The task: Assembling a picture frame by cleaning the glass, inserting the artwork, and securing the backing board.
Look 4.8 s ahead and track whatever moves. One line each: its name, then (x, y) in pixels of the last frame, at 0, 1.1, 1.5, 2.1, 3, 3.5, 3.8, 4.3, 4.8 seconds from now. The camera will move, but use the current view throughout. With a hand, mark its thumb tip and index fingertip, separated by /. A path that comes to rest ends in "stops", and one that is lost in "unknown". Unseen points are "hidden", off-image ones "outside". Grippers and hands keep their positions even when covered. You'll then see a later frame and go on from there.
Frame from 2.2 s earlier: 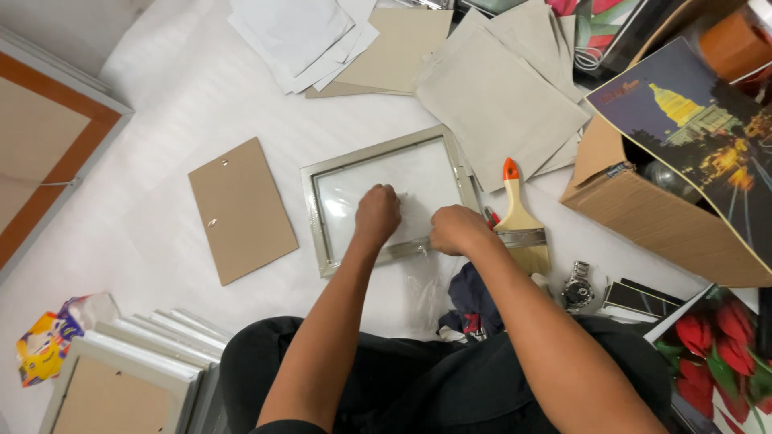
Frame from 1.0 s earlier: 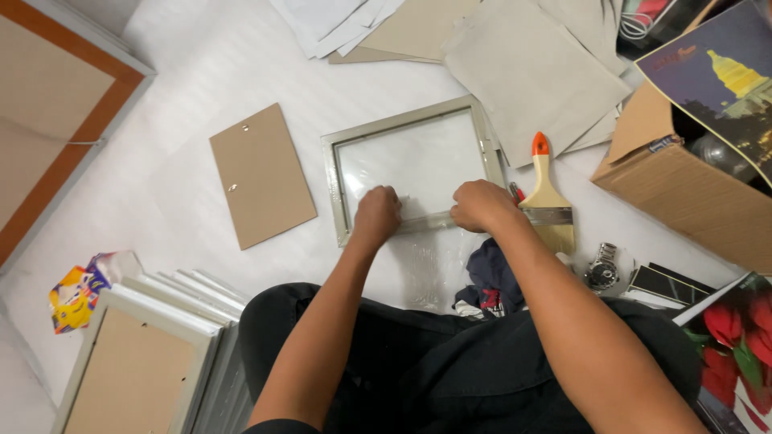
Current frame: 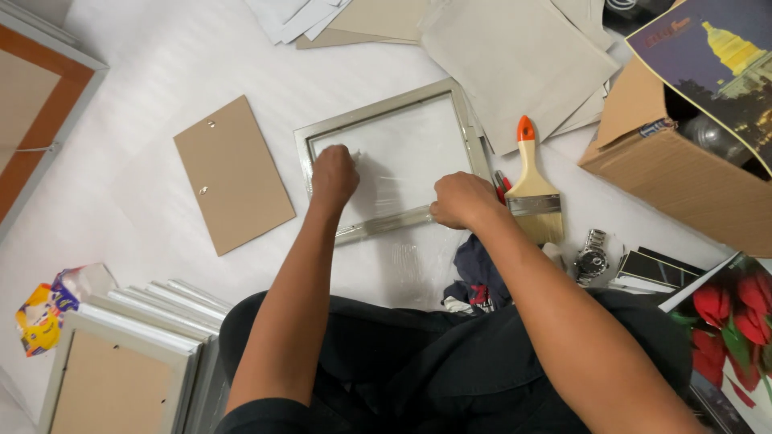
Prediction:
silver picture frame with glass: (396, 162) (392, 161) (396, 161) (399, 161) (404, 161) (407, 161) (408, 162) (402, 165) (414, 150)
crumpled white tissue: (356, 157) (333, 143) hidden hidden hidden (360, 126) (371, 147) hidden hidden
left hand: (348, 167)/(344, 164) (323, 157)/(322, 154) (341, 219)/(340, 216) (322, 150)/(325, 146) (349, 222)/(347, 220) (352, 137)/(350, 137) (361, 162)/(362, 160) (385, 215)/(385, 213) (388, 119)/(390, 118)

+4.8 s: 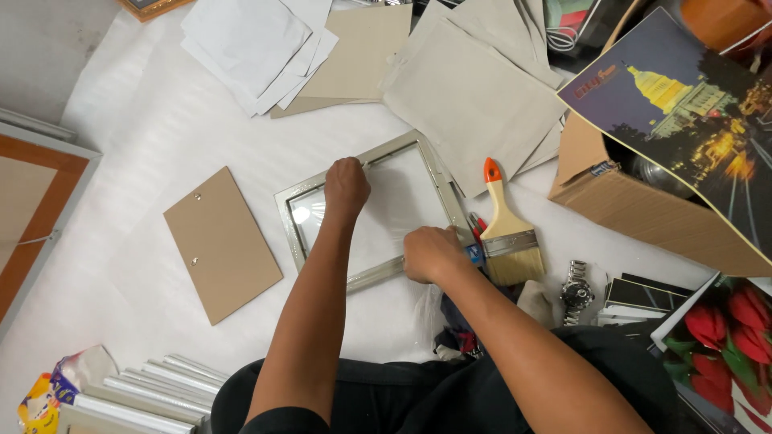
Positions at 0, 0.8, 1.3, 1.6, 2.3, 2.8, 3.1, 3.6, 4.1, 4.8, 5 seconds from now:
silver picture frame with glass: (375, 210) (365, 228) (383, 213) (376, 228) (368, 222) (377, 222) (374, 222) (371, 219) (361, 224) (361, 229) (365, 223)
crumpled white tissue: hidden hidden hidden hidden hidden hidden hidden (341, 256) (367, 235) (340, 237) (313, 247)
left hand: (354, 180)/(356, 179) (387, 262)/(389, 259) (384, 172)/(387, 170) (402, 204)/(405, 204) (411, 202)/(414, 203) (412, 175)/(411, 175) (422, 221)/(422, 224) (340, 272)/(336, 270) (362, 254)/(361, 252) (342, 251)/(338, 254) (306, 260)/(306, 261)
right hand: (413, 263)/(419, 258) (416, 256)/(422, 251) (417, 254)/(418, 255) (432, 238)/(435, 243) (429, 226)/(441, 225) (441, 233)/(445, 230) (444, 229)/(448, 224) (447, 237)/(448, 222) (429, 237)/(430, 228) (433, 238)/(435, 220) (435, 238)/(437, 221)

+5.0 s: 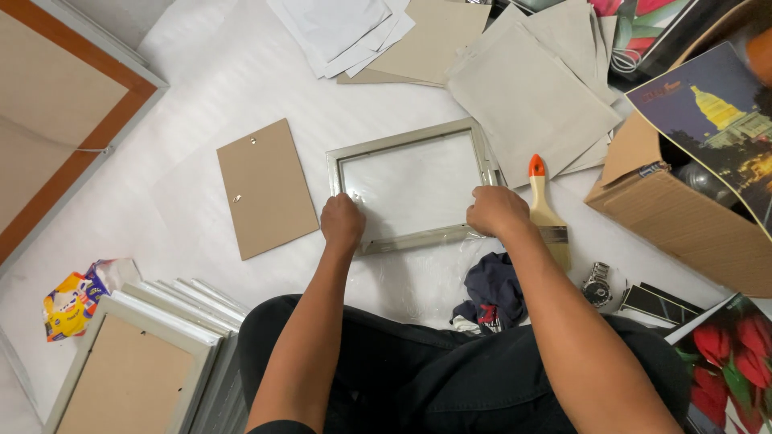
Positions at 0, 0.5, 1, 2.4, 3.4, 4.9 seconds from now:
crumpled white tissue: (358, 201) hidden hidden hidden (400, 194) hidden
left hand: (350, 211)/(349, 213) (455, 184)/(456, 181) (396, 180)/(393, 183) (450, 214)/(449, 214) (396, 201)/(394, 203) (379, 283)/(369, 270)
right hand: (477, 209)/(478, 198) (471, 201)/(471, 200) (480, 207)/(481, 195) (470, 208)/(475, 200) (471, 210)/(469, 205) (518, 247)/(522, 233)

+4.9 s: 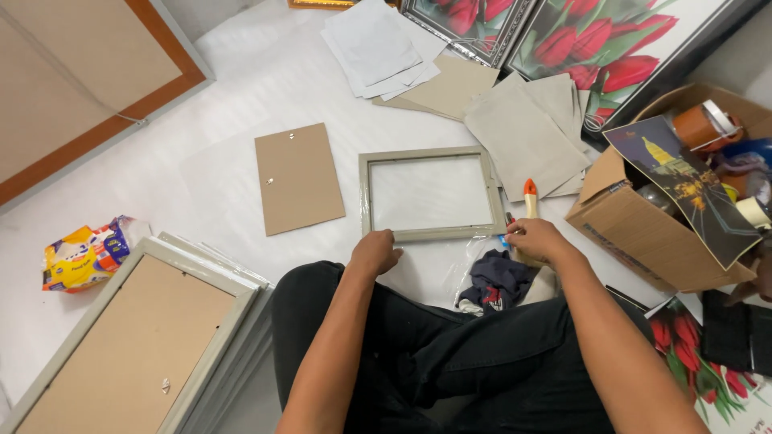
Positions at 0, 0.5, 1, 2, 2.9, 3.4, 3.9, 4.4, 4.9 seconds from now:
paintbrush with orange-tipped handle: (532, 211) (532, 211) (532, 211) (535, 200) (534, 168) (537, 178) stops
left hand: (398, 255)/(389, 246) (392, 258)/(384, 257) (398, 272)/(380, 261) (409, 247)/(394, 252) (421, 227)/(407, 233) (400, 209)/(412, 208) (401, 211)/(407, 212) (428, 198)/(417, 217) (393, 215)/(400, 227)
right hand: (507, 240)/(509, 235) (541, 252)/(544, 250) (539, 261)/(542, 255) (509, 213)/(541, 198) (538, 167)/(550, 157) (561, 161)/(550, 157) (552, 132)/(544, 156) (578, 164)/(571, 170) (570, 166)/(557, 168)

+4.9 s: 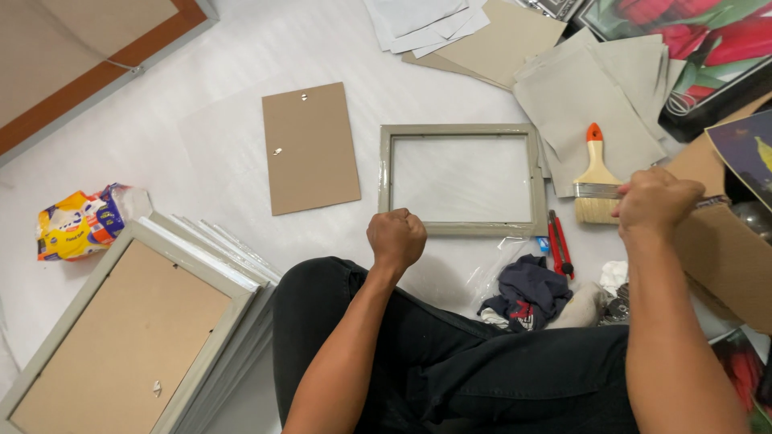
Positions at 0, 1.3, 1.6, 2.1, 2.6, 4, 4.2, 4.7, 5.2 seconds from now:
print with Dunhill logo on its back: hidden (713, 412) (713, 412) (714, 408) (749, 429) outside (500, 122) (471, 96) (459, 136)
left hand: (404, 222)/(411, 238) (431, 220)/(422, 195) (428, 223)/(419, 199) (428, 227)/(418, 206) (428, 227)/(418, 202) (434, 141)/(491, 173) (405, 154)/(417, 151) (394, 162)/(398, 147) (410, 160)/(397, 147)
right hand: (650, 182)/(631, 184) (745, 401)/(756, 378) (671, 339)/(658, 316) (647, 336)/(644, 334) (675, 357)/(678, 349) (649, 163)/(644, 152) (462, 192)/(453, 183) (561, 155)/(544, 139) (518, 179)/(535, 156)

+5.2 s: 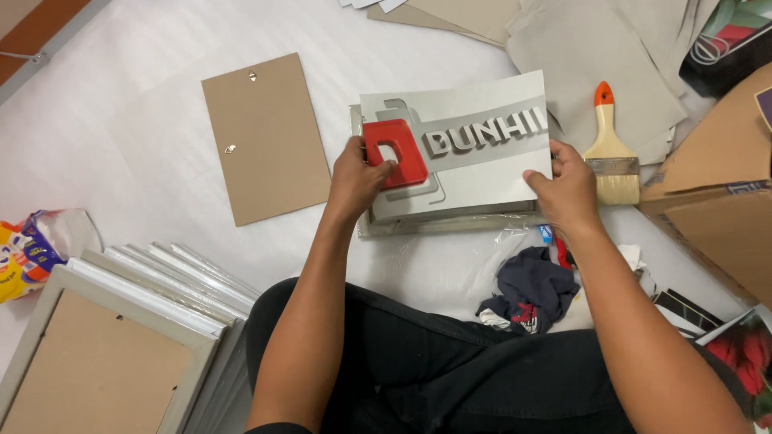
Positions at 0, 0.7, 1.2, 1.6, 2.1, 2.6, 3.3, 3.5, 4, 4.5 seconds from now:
print with Dunhill logo on its back: (456, 147) (450, 156) (453, 157) (454, 154) (450, 149) (445, 150) stops
clear plastic film: (476, 263) (476, 263) (476, 263) (476, 263) (476, 263) (476, 263) (476, 263) (476, 263) (492, 260) (457, 170)
left hand: (393, 166)/(375, 146) (392, 193)/(380, 161) (418, 181)/(398, 137) (440, 172)/(411, 135) (438, 188)/(424, 139) (438, 192)/(426, 144) (434, 197)/(423, 142) (437, 199)/(421, 149) (473, 293)/(470, 297) (433, 128)/(426, 101)
right hand: (527, 176)/(547, 143) (505, 193)/(517, 180) (496, 194)/(501, 171) (495, 195)/(501, 169) (491, 198)/(492, 180) (477, 201)/(487, 169) (496, 204)/(500, 168) (497, 196)/(507, 165) (512, 162)/(520, 151) (506, 162)/(506, 163)

